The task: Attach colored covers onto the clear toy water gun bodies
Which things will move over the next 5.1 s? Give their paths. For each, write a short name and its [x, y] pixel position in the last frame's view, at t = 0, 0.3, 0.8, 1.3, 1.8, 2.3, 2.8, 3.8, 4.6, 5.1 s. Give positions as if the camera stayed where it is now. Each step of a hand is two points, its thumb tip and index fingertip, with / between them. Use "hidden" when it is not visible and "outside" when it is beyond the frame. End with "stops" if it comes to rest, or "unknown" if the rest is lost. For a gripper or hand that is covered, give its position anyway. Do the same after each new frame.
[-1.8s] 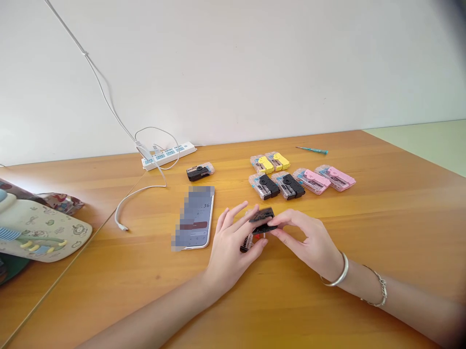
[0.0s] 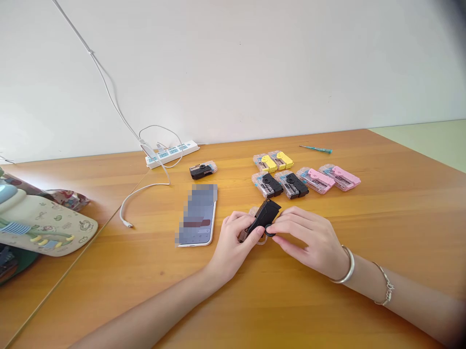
black gun cover: [264, 217] [267, 217] [265, 219] [264, 218] [264, 216] [248, 213] [245, 215] [269, 201] stops
small black disc: [269, 231] [270, 227] [268, 229] [270, 229] [268, 229] hidden hidden [276, 214] stops
left hand: [264, 226]/[264, 242] [264, 226]/[265, 244] [266, 228]/[265, 243] [266, 227]/[263, 244] [260, 223]/[261, 240] [245, 218]/[245, 222] [246, 219]/[244, 229] [266, 209]/[265, 225] stops
right hand: [278, 233]/[268, 234] [278, 232]/[270, 236] [274, 235]/[269, 239] [274, 230]/[277, 228] [272, 229]/[269, 233] [263, 229]/[263, 232] [256, 230]/[257, 234] [279, 210]/[282, 216] [281, 208]/[283, 212] [280, 211]/[280, 215]

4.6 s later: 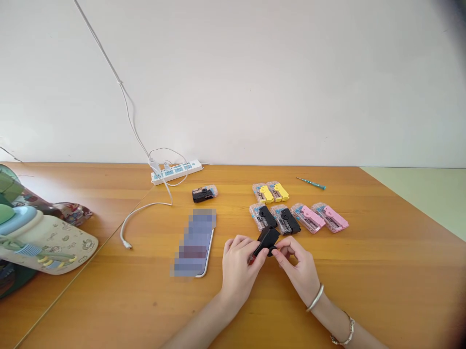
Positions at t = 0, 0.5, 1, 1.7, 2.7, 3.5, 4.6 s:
black gun cover: [266, 241] [266, 241] [267, 242] [270, 245] [295, 227] [296, 236] [270, 258]
left hand: [264, 247]/[261, 263] [263, 246]/[261, 264] [266, 251]/[261, 266] [266, 258]/[264, 263] [255, 254]/[256, 237] [255, 239]/[248, 225] [254, 238]/[251, 235]
right hand: [275, 248]/[277, 252] [274, 251]/[274, 254] [274, 250]/[276, 251] [275, 255]/[276, 264] [305, 229]/[303, 235] [300, 237]/[291, 227] [272, 260]/[275, 251]

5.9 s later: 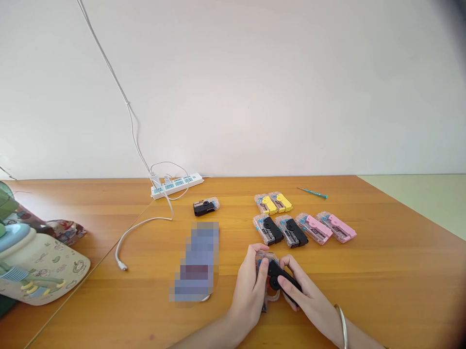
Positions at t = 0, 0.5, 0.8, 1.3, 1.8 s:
clear water gun body with black end: [267, 277] [268, 280] [270, 280] [281, 284] [277, 274]
black gun cover: [282, 278] [286, 279] [288, 275] [297, 271] [288, 270]
left hand: [264, 255]/[267, 254] [269, 261]/[268, 253] [269, 259]/[270, 250] [295, 296]/[276, 250] [291, 291]/[269, 245]
right hand: [279, 272]/[278, 275] [285, 270]/[282, 265] [288, 266]/[285, 257] [295, 253]/[292, 243] [293, 262]/[284, 247]

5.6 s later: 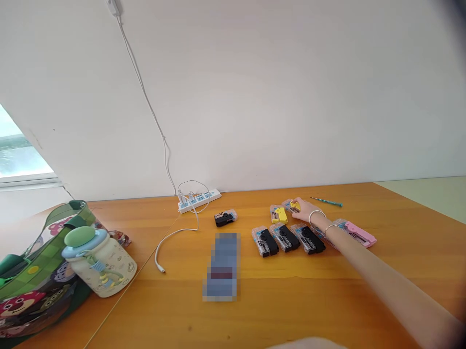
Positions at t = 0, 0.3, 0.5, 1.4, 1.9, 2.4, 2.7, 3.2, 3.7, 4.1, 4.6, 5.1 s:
clear water gun body with yellow end: [291, 207] [293, 210] [293, 241] [286, 303] [298, 304] outside [305, 311] [288, 296] [294, 311] [296, 309] [296, 308] [295, 298]
yellow gun cover: [296, 206] [300, 210] [304, 238] [297, 295] [298, 286] [314, 300] [307, 280] [304, 283] [302, 290] [303, 288] [305, 284] [309, 280]
small yellow disc: hidden hidden hidden [284, 291] [289, 290] [317, 312] [305, 290] [302, 290] [309, 299] [309, 295] [310, 291] [312, 289]
right hand: [290, 203]/[291, 197] [298, 219]/[295, 207] [303, 256]/[298, 234] [303, 321]/[293, 293] [318, 300]/[305, 291] [327, 286]/[313, 283] [324, 280]/[311, 269] [314, 291]/[293, 272] [309, 291]/[289, 275] [309, 285]/[288, 267] [309, 285]/[290, 267] [313, 280]/[294, 263]

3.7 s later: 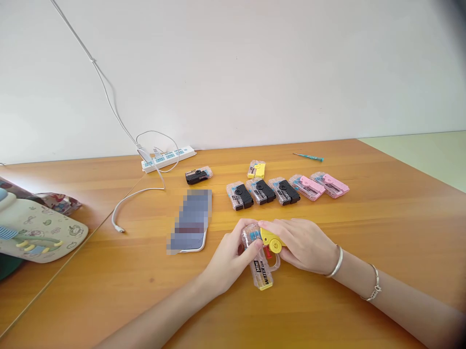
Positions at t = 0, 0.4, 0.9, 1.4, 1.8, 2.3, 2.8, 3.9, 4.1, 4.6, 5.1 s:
clear water gun body with yellow end: [258, 258] [260, 256] [259, 255] [258, 246] [255, 248] [255, 245] [256, 262] [258, 279] stops
yellow gun cover: [270, 238] [271, 237] [273, 233] [278, 229] [279, 230] [280, 232] [286, 216] [272, 231] [265, 227] [255, 225] [249, 219]
small yellow disc: [275, 245] [276, 242] [277, 238] [279, 237] [279, 236] [278, 240] [284, 222] [271, 248] [270, 240] [264, 235] hidden
left hand: [263, 238]/[263, 230] [263, 236]/[264, 229] [260, 232]/[262, 232] [262, 235]/[261, 223] [265, 240]/[262, 222] [262, 242]/[259, 222] [263, 247]/[262, 243] [263, 241]/[259, 250] [262, 237]/[263, 245] [257, 234]/[253, 251] [248, 227]/[245, 246]
right hand: [277, 239]/[258, 226] [278, 234]/[258, 219] [278, 233]/[261, 219] [282, 228]/[265, 215] [285, 232]/[266, 220] [287, 232]/[269, 219] [286, 219]/[278, 209] [281, 229]/[288, 238] [279, 228]/[278, 233] [268, 236]/[272, 239] [258, 224]/[260, 231]

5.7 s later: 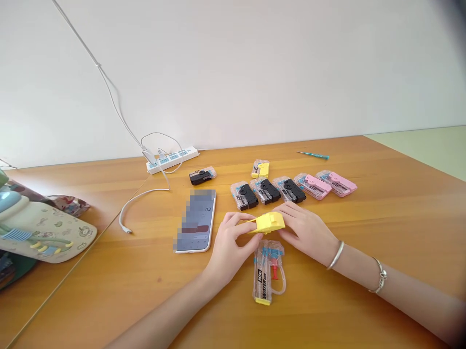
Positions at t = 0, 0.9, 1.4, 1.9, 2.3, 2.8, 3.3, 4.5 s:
yellow gun cover: [269, 223] [259, 256] [261, 261] [259, 259] [258, 253] [255, 257] [259, 254] [264, 258]
left hand: [258, 232]/[266, 232] [260, 229]/[262, 251] [261, 234]/[257, 258] [257, 229]/[254, 255] [256, 226]/[245, 247] [254, 229]/[242, 248] [258, 228]/[252, 252] [269, 245]/[271, 256]
right hand: [278, 223]/[270, 223] [273, 244]/[266, 238] [275, 250]/[264, 241] [270, 244]/[261, 237] [270, 239]/[265, 234] [269, 240]/[271, 246] [278, 224]/[266, 223] [273, 246]/[281, 257]

